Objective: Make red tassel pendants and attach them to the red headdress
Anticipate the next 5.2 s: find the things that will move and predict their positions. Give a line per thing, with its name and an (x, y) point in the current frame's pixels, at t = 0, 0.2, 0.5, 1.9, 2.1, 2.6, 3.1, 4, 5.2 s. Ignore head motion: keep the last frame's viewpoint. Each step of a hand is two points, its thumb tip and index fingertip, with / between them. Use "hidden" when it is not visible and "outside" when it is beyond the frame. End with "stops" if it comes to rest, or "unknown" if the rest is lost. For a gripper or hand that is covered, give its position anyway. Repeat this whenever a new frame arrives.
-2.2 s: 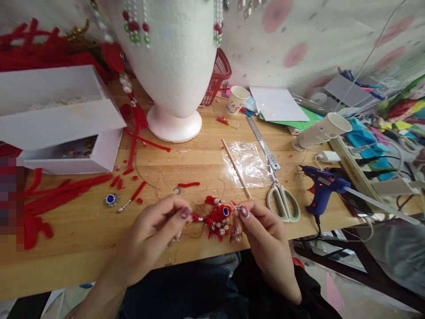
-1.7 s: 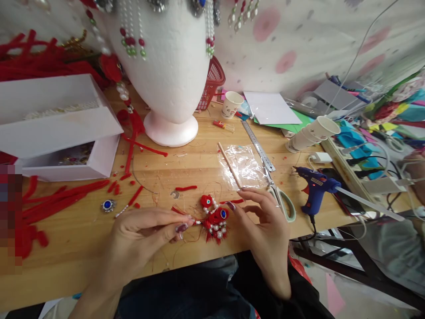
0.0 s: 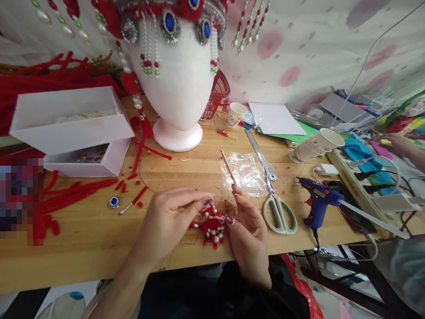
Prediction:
red beaded tassel pendant: (212, 226) (211, 224) (211, 224) (211, 230) (209, 236) (211, 243) (220, 280) hidden (196, 221)
left hand: (204, 199)/(213, 199) (182, 188)/(180, 184) (164, 184)/(167, 166) (207, 224)/(213, 208) (211, 218)/(217, 207) (224, 219)/(216, 213) (239, 238)/(234, 217) unknown
right hand: (228, 217)/(235, 200) (230, 216)/(237, 200) (229, 215)/(236, 205) (227, 201)/(224, 210) (230, 198)/(225, 207) (217, 198)/(210, 204) (233, 229)/(230, 226) unknown

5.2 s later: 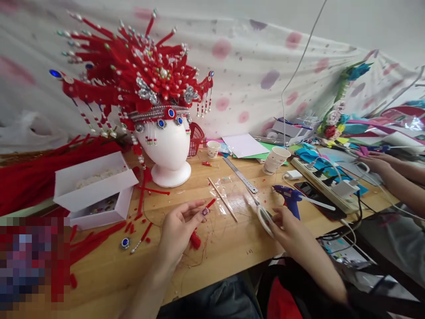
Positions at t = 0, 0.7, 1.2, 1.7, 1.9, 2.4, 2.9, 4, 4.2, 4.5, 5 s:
red beaded tassel pendant: (196, 236) (200, 237) (179, 217) (174, 219) (171, 222) (172, 223) (192, 237) (247, 198) (234, 147) (205, 155) (205, 169)
pale green-handled scissors: (262, 213) (236, 243) (237, 238) (234, 232) (233, 230) (235, 239) (252, 207) (258, 195) stops
white foam mannequin head: (168, 149) (168, 149) (168, 149) (168, 149) (168, 149) (168, 149) (168, 149) (168, 149) (168, 149) (177, 148) (170, 149)
red beaded headdress: (146, 75) (146, 75) (146, 75) (146, 75) (146, 75) (146, 75) (146, 75) (146, 75) (146, 75) (154, 81) (159, 82)
left hand: (210, 211)/(205, 202) (211, 212)/(211, 209) (215, 219)/(222, 219) (214, 217)/(222, 217) (214, 216)/(220, 216) (213, 221)/(224, 219) (197, 206)/(199, 197) (210, 105)/(214, 102) (208, 109)/(210, 107) (170, 147)/(156, 146) (171, 154)/(134, 131)
right hand: (268, 221)/(269, 218) (246, 296)/(223, 228) (234, 256)/(222, 222) (225, 242)/(222, 222) (223, 241)/(221, 222) (234, 265)/(221, 220) (247, 205)/(251, 193) (242, 126)/(230, 141) (230, 104)/(228, 114) (200, 125)/(202, 129) (191, 134)/(190, 136)

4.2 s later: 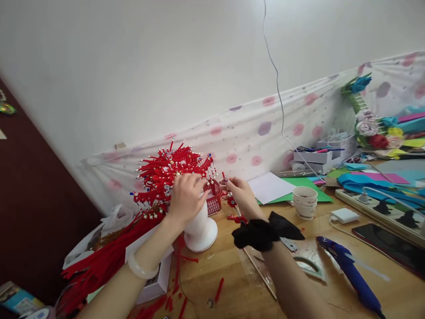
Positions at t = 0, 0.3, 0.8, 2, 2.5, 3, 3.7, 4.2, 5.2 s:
red beaded tassel pendant: (234, 211) (220, 216) (221, 231) (207, 222) (201, 202) (200, 198) (206, 201) (207, 203) (214, 206)
white foam mannequin head: (199, 223) (194, 216) (190, 218) (189, 214) stops
red beaded headdress: (171, 172) (175, 175) (178, 173) (188, 167) stops
left hand: (205, 190)/(207, 187) (189, 219)/(179, 220) (192, 221)/(167, 208) (172, 200)/(175, 213) (194, 165)/(195, 165) (189, 181)/(184, 182) (187, 177)/(191, 174) (195, 179)/(194, 187) (187, 178)/(186, 176)
right hand: (221, 180)/(222, 185) (210, 191)/(212, 194) (203, 202)/(204, 203) (195, 198)/(193, 201) (197, 191)/(194, 192) (196, 187)/(195, 189) (198, 186)/(195, 187) (197, 187)/(193, 187) (203, 185)/(199, 185)

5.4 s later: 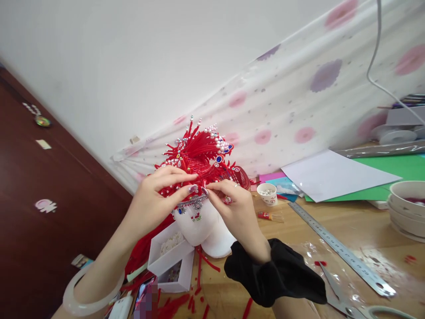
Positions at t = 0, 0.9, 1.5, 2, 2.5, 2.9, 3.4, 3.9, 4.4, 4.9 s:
red beaded tassel pendant: (204, 190) (200, 185) (201, 188) (203, 190) (239, 221) (237, 224) (235, 226) (241, 223) (239, 227) hidden
left hand: (191, 185)/(197, 173) (196, 180)/(200, 177) (194, 180)/(196, 182) (192, 178)/(197, 181) (192, 181)/(192, 186) (190, 181)/(187, 184) (191, 181)/(187, 183) (192, 182)/(195, 182) (193, 181)/(193, 183) (191, 179)/(191, 184)
right hand: (208, 191)/(204, 190) (202, 184)/(195, 185) (198, 186)/(194, 185) (205, 192)/(207, 191) (202, 191)/(209, 195) (203, 190)/(212, 197) (202, 188)/(212, 197) (206, 188)/(214, 193) (206, 188)/(212, 194) (205, 190)/(209, 196)

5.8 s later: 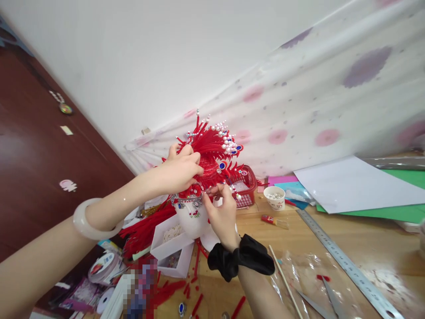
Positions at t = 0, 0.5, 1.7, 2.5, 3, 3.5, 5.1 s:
red beaded tassel pendant: hidden (223, 216) (250, 206) (256, 217) (243, 214) (249, 214) hidden
red beaded tassel pendant: hidden hidden (182, 212) (185, 233) (185, 221) (187, 222) (195, 216)
white foam mannequin head: (195, 221) (195, 221) (212, 217) (215, 215) stops
left hand: (192, 177)/(195, 183) (193, 175)/(194, 175) (201, 225)/(186, 218) (181, 212)/(185, 215) (176, 202)/(181, 198) (173, 207)/(179, 202) (179, 207)/(181, 201)
right hand: (205, 193)/(211, 194) (216, 208)/(214, 202) (226, 205)/(234, 199) (236, 208)/(237, 198) (227, 194)/(230, 187) (229, 190)/(233, 185) unknown

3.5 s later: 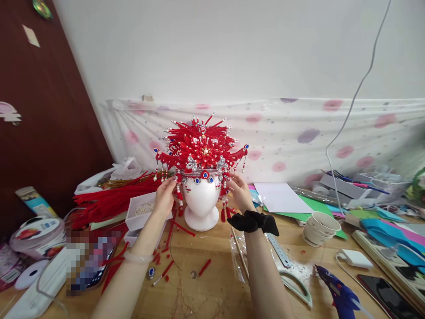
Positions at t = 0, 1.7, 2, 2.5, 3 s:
red beaded tassel pendant: (225, 202) hidden (223, 193) stops
left hand: (178, 179)/(177, 178) (181, 180)/(178, 177) (183, 182)/(180, 179) (167, 192)/(170, 188) (169, 243)/(170, 239)

